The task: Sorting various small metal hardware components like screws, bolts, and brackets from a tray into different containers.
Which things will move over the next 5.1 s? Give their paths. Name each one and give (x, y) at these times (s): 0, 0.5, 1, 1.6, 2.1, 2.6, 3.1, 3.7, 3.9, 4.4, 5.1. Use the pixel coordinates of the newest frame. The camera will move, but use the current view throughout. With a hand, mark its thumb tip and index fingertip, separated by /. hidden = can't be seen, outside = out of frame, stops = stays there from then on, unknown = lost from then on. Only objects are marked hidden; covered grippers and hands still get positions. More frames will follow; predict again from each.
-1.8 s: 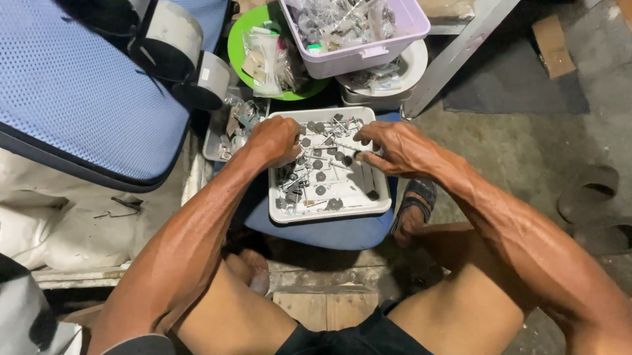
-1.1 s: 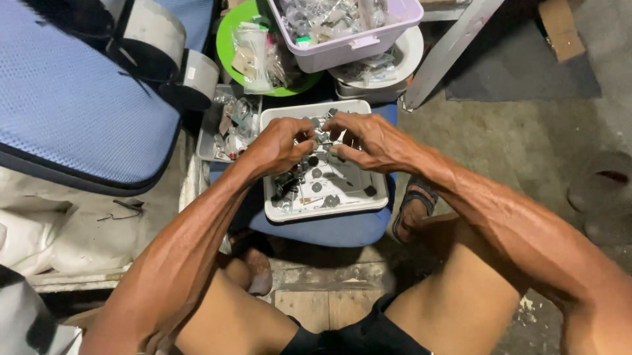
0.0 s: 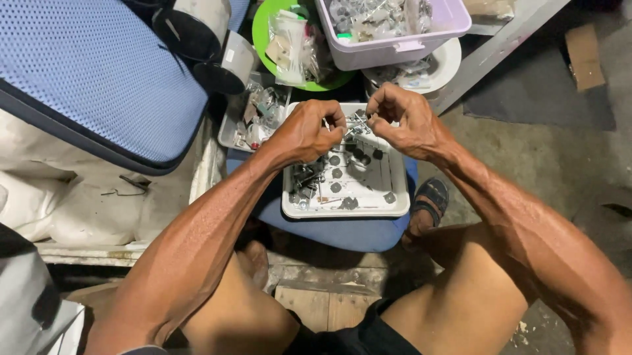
silver roofing nail: (329, 125) (361, 120) (368, 120) (355, 123) hidden hidden hidden hidden hidden hidden hidden
left hand: (342, 130)/(342, 130) (356, 111)/(354, 110) (368, 120)/(361, 118) (366, 131)/(360, 125) (341, 128)/(332, 116) (316, 180)/(316, 183) (318, 181)/(322, 186) (343, 133)/(346, 130) (353, 130)/(351, 128) (345, 133)/(345, 140) (355, 133)/(352, 133)
right hand: (373, 119)/(369, 110) (369, 123)/(376, 120) (373, 117)/(378, 118) (365, 123)/(360, 118) (379, 130)/(375, 127) (367, 140)/(366, 134) (368, 145)/(367, 138) (360, 137)/(353, 131) (359, 141)/(355, 125) (361, 136)/(369, 130) (363, 132)/(368, 131)

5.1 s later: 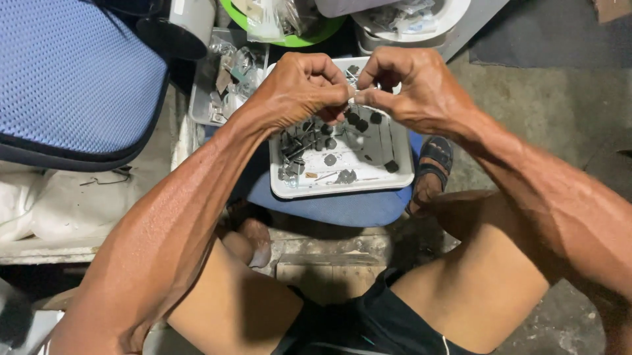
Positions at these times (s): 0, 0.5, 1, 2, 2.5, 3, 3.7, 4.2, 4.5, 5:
silver roofing nail: (353, 98) (374, 82) hidden hidden hidden hidden hidden hidden hidden hidden
silver roofing nail: hidden hidden hidden (351, 91) (354, 78) (373, 74) hidden hidden hidden hidden
silver roofing nail: hidden hidden hidden hidden hidden hidden (328, 111) (333, 97) (332, 101) (351, 96)
left hand: (349, 96)/(345, 96) (286, 120)/(293, 136) (307, 122)/(311, 123) (353, 93)/(343, 102) (363, 87)/(361, 75) (314, 122)/(316, 117) (334, 123)/(334, 120) (337, 101)/(330, 95) (342, 106)/(331, 99) (348, 91)/(334, 103)
right hand: (359, 93)/(365, 92) (376, 78)/(380, 79) (369, 113)/(365, 113) (356, 91)/(351, 89) (368, 81)/(368, 73) (377, 75)/(373, 78) (357, 110)/(342, 94) (354, 94)/(359, 99) (345, 103)/(350, 107) (343, 102)/(336, 77)

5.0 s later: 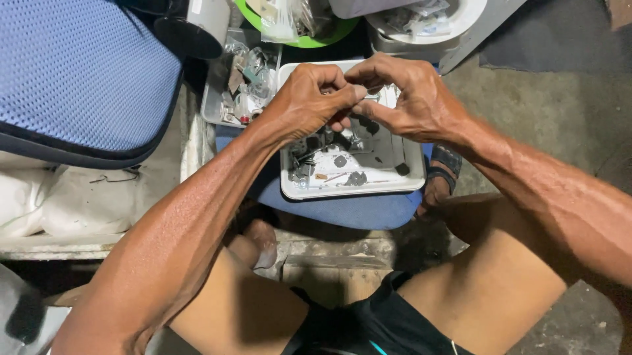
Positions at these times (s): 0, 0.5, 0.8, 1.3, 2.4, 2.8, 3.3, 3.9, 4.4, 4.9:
silver roofing nail: hidden hidden hidden (345, 113) (345, 97) (360, 105) (390, 93) hidden hidden hidden
bunch of nails and washers: hidden hidden hidden hidden hidden hidden hidden (372, 87) (358, 102) (338, 172)
left hand: (362, 91)/(348, 102) (325, 149)/(314, 148) (313, 145)/(312, 155) (337, 104)/(336, 109) (343, 96)/(345, 105) (351, 102)/(350, 114) (387, 96)/(388, 85) (336, 100)/(336, 104) (321, 119)/(318, 113) (318, 109)/(321, 110)
right hand: (357, 102)/(350, 76) (379, 86)/(377, 58) (373, 105)/(370, 88) (366, 97)/(352, 91) (372, 85)/(368, 76) (365, 107)/(364, 102) (381, 94)/(391, 90) (398, 120)/(387, 114) (372, 119)/(357, 95) (355, 178)/(346, 172)

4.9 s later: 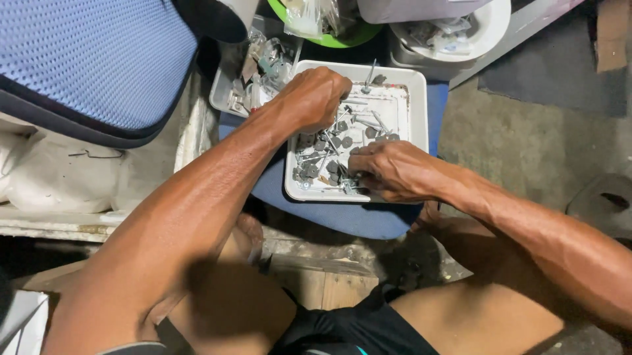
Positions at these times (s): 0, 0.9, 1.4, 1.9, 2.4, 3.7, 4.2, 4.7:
bunch of nails and washers: (348, 176) (361, 184) stops
left hand: (332, 109)/(335, 111) (370, 110)/(365, 107) (368, 150)/(355, 150) (398, 153)/(394, 152) (385, 93)/(388, 96) (357, 89)/(364, 102) (319, 79)/(329, 96) (346, 99)/(340, 98)
right hand: (363, 183)/(354, 176) (421, 133)/(415, 124) (432, 133)/(427, 129) (432, 108)/(433, 105) (431, 116)/(427, 110) (412, 93)/(411, 84) (407, 134)/(402, 126) (413, 124)/(411, 117)

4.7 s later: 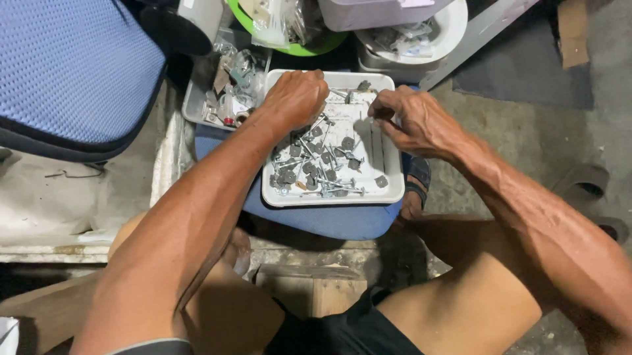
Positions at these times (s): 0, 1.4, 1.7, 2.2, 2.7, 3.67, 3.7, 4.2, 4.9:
umbrella-head roofing nail: (340, 95) (361, 101) (357, 102) (363, 97) (369, 87) hidden hidden hidden hidden
left hand: (319, 105)/(313, 104) (341, 92)/(347, 98) (333, 86)/(341, 91) (355, 86)/(353, 83) (358, 82)/(362, 85) (338, 147)/(336, 140) (338, 147)/(335, 140) (339, 140)/(339, 134) (332, 141)/(329, 138)
right hand: (381, 125)/(378, 119) (372, 107)/(371, 101) (365, 105)/(364, 101) (369, 100)/(367, 97) (368, 93)/(369, 79) (358, 154)/(355, 150) (358, 155)/(355, 152) (384, 135)/(383, 129) (376, 130)/(372, 130)

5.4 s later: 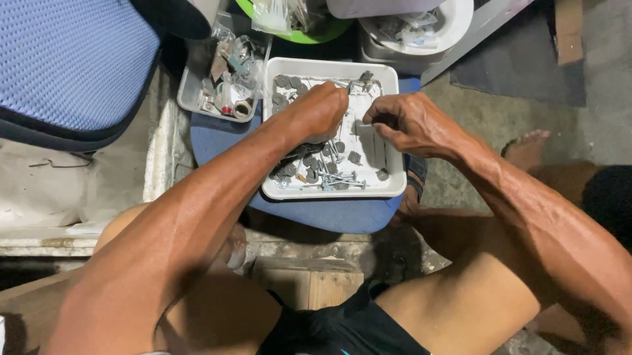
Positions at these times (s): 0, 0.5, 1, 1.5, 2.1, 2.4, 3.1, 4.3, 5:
bent roofing nail: hidden hidden hidden (357, 112) (375, 100) (375, 93) (372, 95) (383, 94) hidden
left hand: (333, 128)/(335, 127) (333, 119)/(332, 118) (336, 129)/(335, 128) (349, 108)/(350, 112) (363, 103)/(362, 109) (357, 95)/(359, 98) (367, 90)/(366, 95) (344, 117)/(349, 124) (362, 101)/(362, 101)
right hand: (376, 127)/(373, 125) (378, 126)/(372, 126) (378, 129)/(372, 127) (371, 112)/(370, 118) (371, 109)/(370, 105) (368, 109)/(370, 91) (362, 109)/(355, 104) (383, 96)/(381, 95) (382, 93)/(371, 86)

